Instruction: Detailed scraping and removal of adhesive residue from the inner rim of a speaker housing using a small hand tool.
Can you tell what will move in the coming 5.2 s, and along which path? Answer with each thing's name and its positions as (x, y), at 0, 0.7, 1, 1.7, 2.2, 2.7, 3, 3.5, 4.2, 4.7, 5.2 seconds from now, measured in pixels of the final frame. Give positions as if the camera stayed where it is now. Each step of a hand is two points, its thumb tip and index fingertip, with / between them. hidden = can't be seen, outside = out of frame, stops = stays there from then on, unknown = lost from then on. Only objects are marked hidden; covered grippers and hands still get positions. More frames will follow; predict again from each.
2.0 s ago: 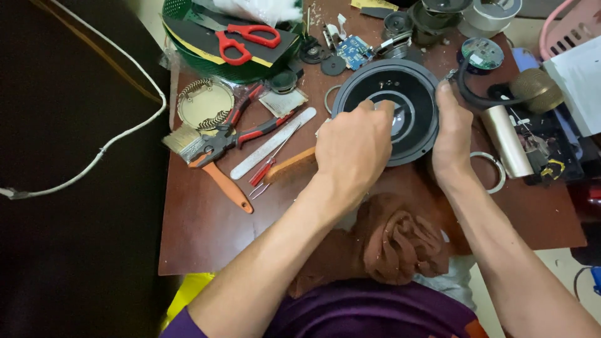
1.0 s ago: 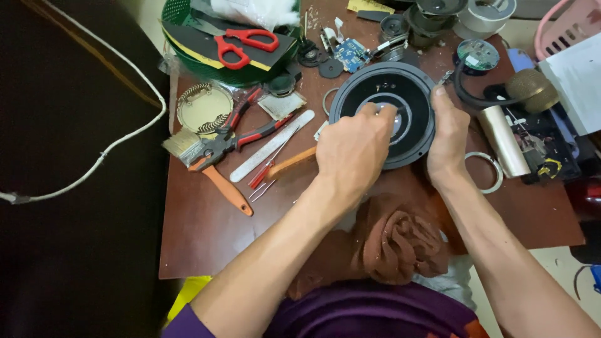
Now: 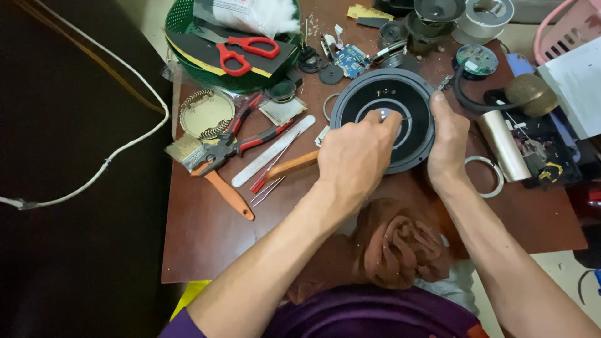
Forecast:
wooden-handled knife: (324, 153) (320, 137) (319, 124) (315, 131) (319, 130) (317, 127) (316, 120) stops
left hand: (378, 135)/(388, 126) (378, 122)/(383, 118) (379, 122)/(381, 118) (374, 124)/(383, 122) (375, 131)/(386, 131) (375, 132)/(384, 134) (373, 130)/(382, 133) (376, 131)/(381, 135) (376, 128)/(385, 135) (377, 133)/(384, 139) (373, 132)/(384, 137)
right hand: (433, 96)/(423, 99) (420, 87)/(416, 93) (423, 87)/(417, 96) (417, 85)/(415, 94) (423, 85)/(413, 98) (423, 88)/(415, 101) (418, 88)/(415, 100) (418, 87)/(417, 99) (419, 87)/(417, 100) (420, 88)/(415, 102) (425, 93)/(413, 112)

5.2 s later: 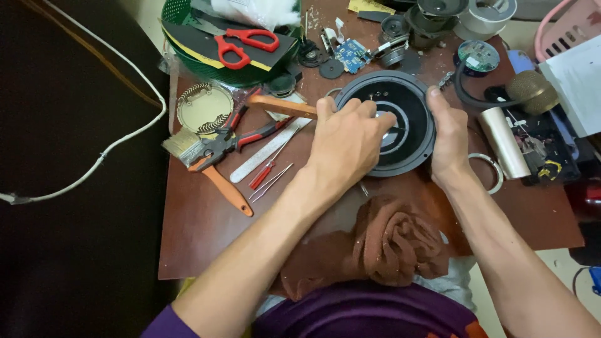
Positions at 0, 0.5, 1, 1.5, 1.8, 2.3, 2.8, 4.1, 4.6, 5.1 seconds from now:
black round speaker housing: (385, 123) (390, 118) (394, 106) (393, 106) (392, 106) (390, 108) (389, 103) (397, 132) stops
wooden-handled knife: (318, 113) (285, 140) (320, 161) (325, 163) (324, 167) (323, 172) (296, 147) (322, 149) (329, 153) (329, 154)
left hand: (373, 127)/(384, 133) (347, 137)/(351, 133) (363, 146)/(365, 140) (375, 141)/(372, 143) (375, 140)/(371, 141) (377, 140)/(371, 138) (340, 120)/(342, 120) (373, 122)/(376, 121) (384, 129)/(388, 127) (384, 132)/(389, 128)
right hand: (426, 88)/(414, 107) (441, 116)/(428, 120) (437, 113)/(425, 110) (434, 115)/(425, 108) (432, 114)/(425, 105) (406, 121)/(420, 108) (409, 115)/(415, 109) (430, 136)/(436, 134) (431, 136)/(434, 136) (430, 136)/(433, 139)

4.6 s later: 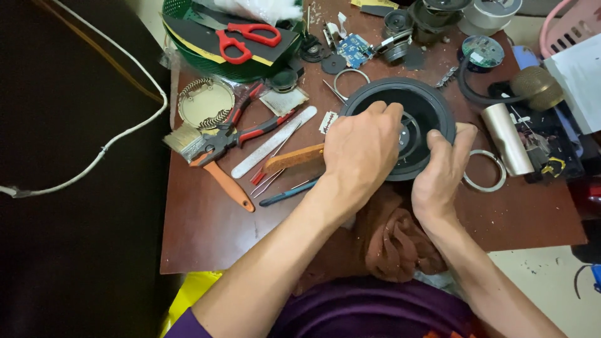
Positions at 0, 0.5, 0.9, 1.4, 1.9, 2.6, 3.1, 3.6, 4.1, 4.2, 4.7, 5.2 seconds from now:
black round speaker housing: (398, 129) (397, 129) (396, 129) (397, 129) (395, 130) (400, 130) (415, 131) (413, 129) (431, 125) (432, 125) (425, 124) (415, 119)
wooden-handled knife: (331, 148) (331, 150) (331, 153) (332, 148) (331, 154) (328, 154) (301, 127) (302, 122) (309, 175) (300, 174) (272, 168) (294, 175)
blue and black toothbrush: (304, 187) (304, 187) (304, 187) (304, 187) (304, 187) (304, 187) (304, 187) (304, 187) (284, 198) (274, 218) (314, 136) (269, 216)
thin metal ring: (352, 85) (352, 85) (352, 85) (352, 85) (352, 85) (352, 85) (352, 85) (335, 57) (331, 60) stops
flat metal tweezers: (338, 95) (338, 95) (338, 95) (338, 95) (338, 95) (338, 95) (338, 95) (338, 66) (329, 71) stops
small blue circuit board: (355, 50) (355, 50) (355, 50) (355, 50) (355, 50) (355, 50) (355, 50) (362, 34) stops
left hand: (387, 124)/(390, 123) (387, 127)/(392, 124) (383, 127)/(389, 120) (384, 128)/(391, 123) (379, 127)/(382, 117) (388, 122)/(381, 119) (342, 115)/(350, 101) (346, 100)/(340, 100) (369, 161)/(346, 151) (358, 151)/(334, 148) (323, 139)/(302, 130) (328, 160)/(316, 143)
right hand: (434, 132)/(437, 131) (434, 132)/(436, 135) (433, 132)/(437, 133) (433, 133)/(436, 131) (432, 132)/(436, 133) (435, 136)/(439, 138) (462, 144)/(459, 148) (458, 145)/(461, 150) (473, 147)/(478, 148) (473, 146)/(476, 151) (462, 142)/(468, 145) (431, 140)/(455, 110)

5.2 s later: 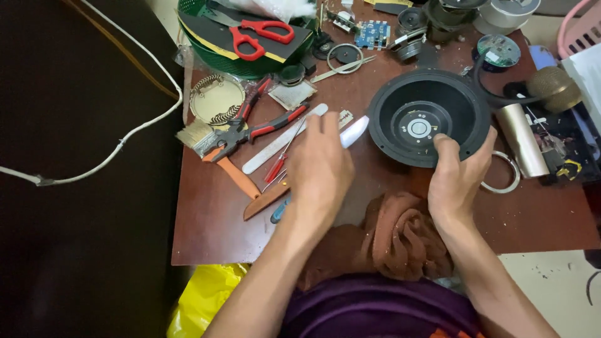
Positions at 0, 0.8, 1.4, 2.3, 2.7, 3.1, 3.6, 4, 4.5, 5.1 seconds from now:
black round speaker housing: (429, 118) (427, 111) (419, 110) (421, 109) (419, 108) (414, 111) (413, 112) (414, 113) (416, 113) (411, 111)
wooden-handled knife: (305, 172) (266, 159) stops
blue and black toothbrush: (283, 210) (326, 145) (412, 149) (389, 122) (372, 122) (360, 127) (363, 119) (373, 128) (366, 137) (374, 150)
left hand: (339, 158)/(328, 140) (325, 162)/(320, 157) (395, 153)/(405, 147) (379, 130)/(383, 123) (364, 126)/(366, 121) (359, 133)/(367, 128) (357, 126)/(366, 122) (361, 130)/(374, 127) (353, 133)/(359, 131) (368, 143)/(379, 147)
right hand: (445, 139)/(470, 109) (454, 130)/(468, 100) (471, 117)/(464, 107) (469, 113)/(463, 101) (465, 113)/(462, 100) (458, 112)/(451, 106) (457, 113)/(453, 106) (459, 114)/(453, 108) (457, 110)/(451, 105) (451, 109)/(450, 103)

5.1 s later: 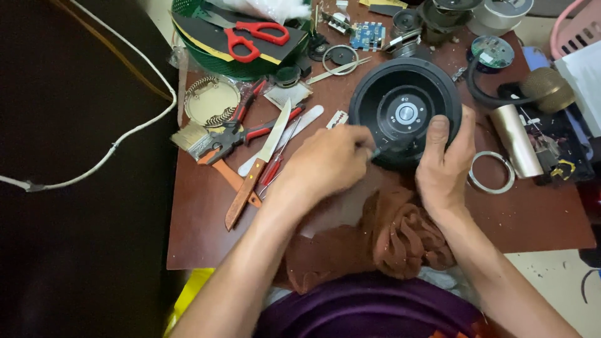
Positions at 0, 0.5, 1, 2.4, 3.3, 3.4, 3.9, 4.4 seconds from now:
black round speaker housing: (406, 113) (402, 114) (404, 113) (405, 113) (404, 112) (404, 110) (412, 112) (418, 116)
wooden-handled knife: (260, 161) (260, 161) (260, 161) (260, 161) (260, 161) (260, 161) (260, 161) (278, 125)
blue and black toothbrush: (369, 155) (390, 155) (349, 159) (341, 175) (341, 166) (319, 162) (273, 123) (274, 123)
left hand: (363, 146)/(374, 149) (375, 164)/(385, 158) (343, 154)/(352, 153) (336, 176)/(347, 180) (337, 162)/(346, 168) (310, 160)/(327, 164) (261, 131)/(260, 130) (275, 142)/(269, 144)
right hand: (445, 111)/(444, 105) (442, 115)/(443, 103) (445, 112)/(441, 103) (447, 112)/(442, 99) (443, 110)/(441, 102) (447, 110)/(446, 102) (440, 128)/(456, 122) (436, 148)/(464, 108)

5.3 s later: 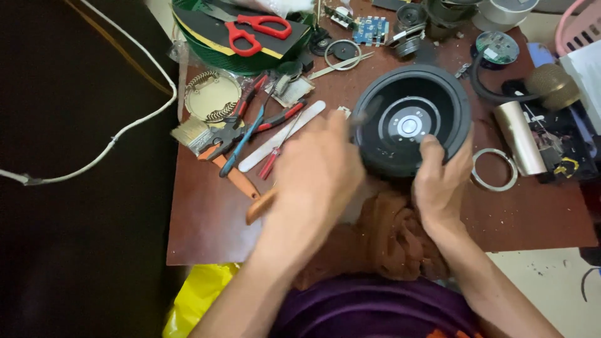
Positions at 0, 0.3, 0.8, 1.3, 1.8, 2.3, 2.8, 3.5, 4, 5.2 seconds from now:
black round speaker housing: (411, 120) (412, 120) (408, 118) (418, 125) (419, 130) (417, 134) (413, 134) stops
wooden-handled knife: (315, 155) (335, 150) (339, 157) (334, 148) (329, 152) (333, 146) (339, 150) (341, 147) (344, 149) (336, 143)
left hand: (335, 149)/(333, 135) (362, 137)/(364, 130) (380, 134)/(380, 129) (375, 132)/(376, 130) (377, 124)/(363, 123) (396, 122)/(382, 124) (415, 123)/(395, 133) (413, 124)/(397, 131) (416, 127)/(402, 134) (416, 127)/(404, 135)
right hand: (430, 140)/(446, 110) (440, 132)/(441, 116) (432, 133)/(443, 121) (437, 141)/(455, 119) (428, 147)/(445, 122) (425, 153)/(443, 118) (426, 153)/(419, 134) (425, 153)/(425, 134) (424, 151)/(415, 144) (434, 150)/(422, 134)

